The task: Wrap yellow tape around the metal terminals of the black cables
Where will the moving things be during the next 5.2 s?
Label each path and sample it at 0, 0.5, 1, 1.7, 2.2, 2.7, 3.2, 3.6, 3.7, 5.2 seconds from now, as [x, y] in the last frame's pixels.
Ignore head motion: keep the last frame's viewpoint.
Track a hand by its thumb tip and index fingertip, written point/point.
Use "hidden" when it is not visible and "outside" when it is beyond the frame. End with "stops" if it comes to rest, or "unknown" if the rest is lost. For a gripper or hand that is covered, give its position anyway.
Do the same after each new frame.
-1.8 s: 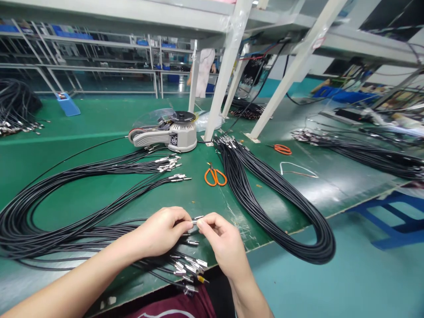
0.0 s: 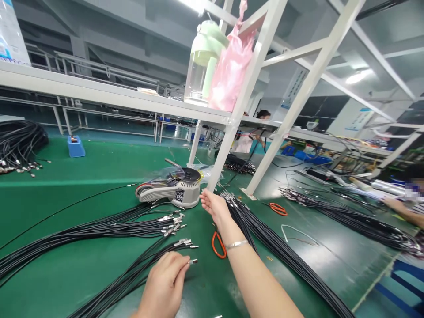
black cable with metal terminal: [192, 261] [191, 260] [196, 266] [198, 281] [196, 280] [195, 279] [194, 277] [194, 284] [194, 286] outside
piece of yellow tape: hidden [198, 180] [203, 283] [198, 290] [198, 289] [195, 289] [194, 283] [194, 287] [194, 287] outside
left hand: [185, 264]/[192, 262] [183, 262]/[191, 259] [188, 273]/[195, 272] [189, 293]/[203, 297] [188, 293]/[202, 287] [187, 286]/[190, 288] [185, 288]/[191, 289] [188, 288]/[191, 298] [191, 288]/[189, 300] outside
right hand: [202, 189]/[200, 193] [198, 175]/[198, 176] [207, 286]/[199, 283] [202, 292]/[193, 284] [199, 289]/[190, 281] [200, 294]/[190, 282] [203, 290]/[199, 287] [198, 292]/[194, 300] [199, 293]/[196, 301] [200, 298]/[200, 309]

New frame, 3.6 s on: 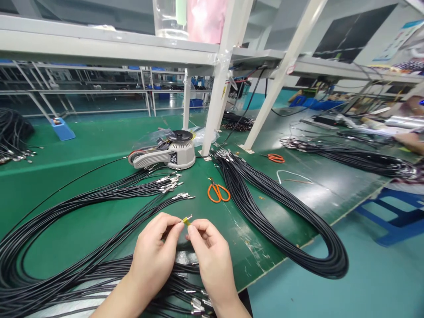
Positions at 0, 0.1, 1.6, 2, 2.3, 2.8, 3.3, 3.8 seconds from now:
black cable with metal terminal: [186, 220] [186, 221] [201, 262] [189, 233] [187, 237] [181, 223] [199, 232] [203, 242]
piece of yellow tape: [186, 222] [186, 222] [201, 262] [188, 233] [187, 237] [181, 225] [200, 232] [205, 242]
left hand: [181, 223]/[185, 229] [183, 223]/[184, 231] [196, 247]/[190, 264] [186, 233]/[176, 254] [186, 238]/[177, 256] [180, 229]/[174, 240] [196, 238]/[199, 241] [194, 243]/[206, 239]
right hand: [189, 224]/[187, 230] [190, 225]/[188, 230] [190, 228]/[191, 235] [194, 234]/[193, 224] [187, 236]/[190, 243] [188, 225]/[183, 224] [203, 229]/[202, 230] [211, 243]/[209, 239]

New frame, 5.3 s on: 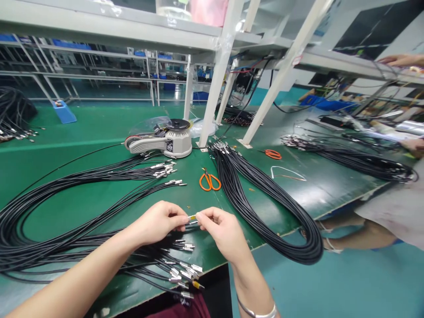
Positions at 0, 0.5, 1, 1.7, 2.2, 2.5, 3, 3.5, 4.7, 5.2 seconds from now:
black cable with metal terminal: [191, 218] [194, 222] [196, 225] [197, 225] hidden hidden hidden hidden hidden hidden
black cable with metal terminal: hidden hidden hidden hidden hidden [153, 188] [156, 186] [190, 182] [176, 183] [184, 193]
piece of yellow tape: hidden hidden hidden hidden hidden hidden hidden hidden [194, 178] [186, 202]
left hand: [189, 218]/[187, 229] [192, 220]/[192, 231] [195, 223]/[194, 233] [195, 227]/[191, 241] [157, 195]/[159, 197] [150, 188]/[152, 193] [148, 186]/[150, 191] [186, 185]/[191, 191] [170, 187]/[178, 181] [177, 201]/[183, 200]
right hand: [196, 214]/[196, 221] [198, 217]/[198, 226] [199, 223]/[198, 229] [199, 225]/[200, 232] [217, 239]/[213, 242] [201, 211]/[196, 213] [187, 174]/[185, 175] [187, 181]/[191, 177] [194, 171]/[192, 175] [187, 207]/[183, 200]

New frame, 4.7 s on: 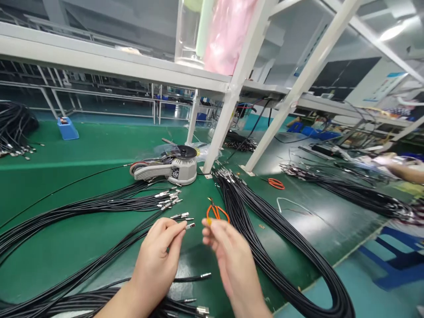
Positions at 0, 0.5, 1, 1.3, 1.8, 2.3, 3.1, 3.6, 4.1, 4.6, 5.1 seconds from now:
black cable with metal terminal: [189, 226] [199, 242] [200, 243] [199, 242] [197, 240] [199, 241] [199, 246] [201, 246] [202, 248] [206, 258] [207, 275]
piece of yellow tape: [209, 222] [201, 254] [201, 253] [201, 252] [199, 249] [198, 245] [198, 248] [200, 247] [201, 250] [205, 259] [206, 277]
left hand: [181, 231]/[190, 225] [191, 252]/[199, 252] [189, 254]/[202, 256] [188, 253]/[204, 249] [190, 249]/[196, 244] [190, 249]/[196, 248] [199, 249]/[194, 260] [203, 250]/[195, 264] [207, 253]/[199, 268] [207, 260]/[199, 281] [207, 284]/[196, 298]
right hand: [209, 214]/[205, 216] [204, 263]/[196, 249] [205, 262]/[196, 248] [203, 261]/[195, 247] [203, 257]/[194, 245] [213, 251]/[203, 245] [203, 251]/[200, 258] [202, 251]/[200, 258] [203, 252]/[202, 260] [206, 260]/[206, 269] [203, 279]/[207, 278]

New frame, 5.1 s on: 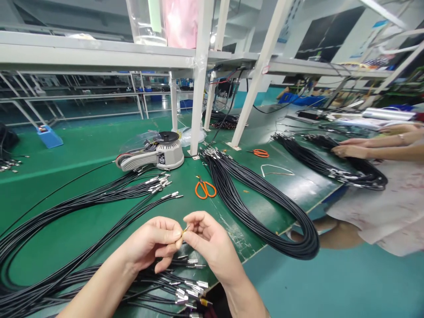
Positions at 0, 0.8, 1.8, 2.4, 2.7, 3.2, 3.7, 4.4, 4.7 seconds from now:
black cable with metal terminal: [185, 230] [200, 242] [199, 237] [200, 238] [202, 237] [198, 237] [199, 238] [201, 238] [201, 242]
piece of yellow tape: [184, 231] hidden [203, 237] [203, 238] [202, 237] [202, 236] [202, 237] hidden hidden
left hand: [183, 234]/[176, 247] [201, 243]/[195, 257] [197, 238]/[196, 253] [198, 238]/[201, 244] [197, 240]/[203, 239] [195, 241]/[199, 246] [199, 242]/[200, 247] [200, 241]/[203, 249] [199, 241]/[199, 257]
right hand: [181, 233]/[186, 232] [201, 241]/[204, 246] [206, 232]/[208, 239] [207, 234]/[209, 241] [205, 233]/[206, 240] [205, 231]/[206, 238] [206, 233]/[207, 240] [206, 236]/[208, 244] [205, 240]/[208, 249]

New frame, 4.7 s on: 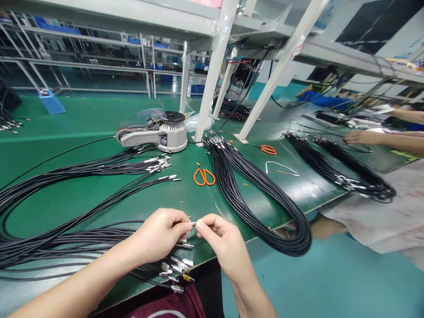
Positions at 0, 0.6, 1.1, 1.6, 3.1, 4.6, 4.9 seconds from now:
black cable with metal terminal: hidden hidden [178, 180] [172, 180] hidden [171, 188] [172, 188]
piece of yellow tape: hidden hidden hidden hidden [186, 115] [172, 196] [173, 197]
left hand: [191, 222]/[188, 237] [165, 194]/[170, 196] [173, 178]/[175, 183] [151, 180]/[159, 181] unknown
right hand: [198, 222]/[199, 232] [217, 231]/[217, 236] [183, 176]/[183, 179] [178, 181]/[181, 182] [186, 113]/[186, 116] [172, 201]/[169, 193] [172, 201]/[169, 193]

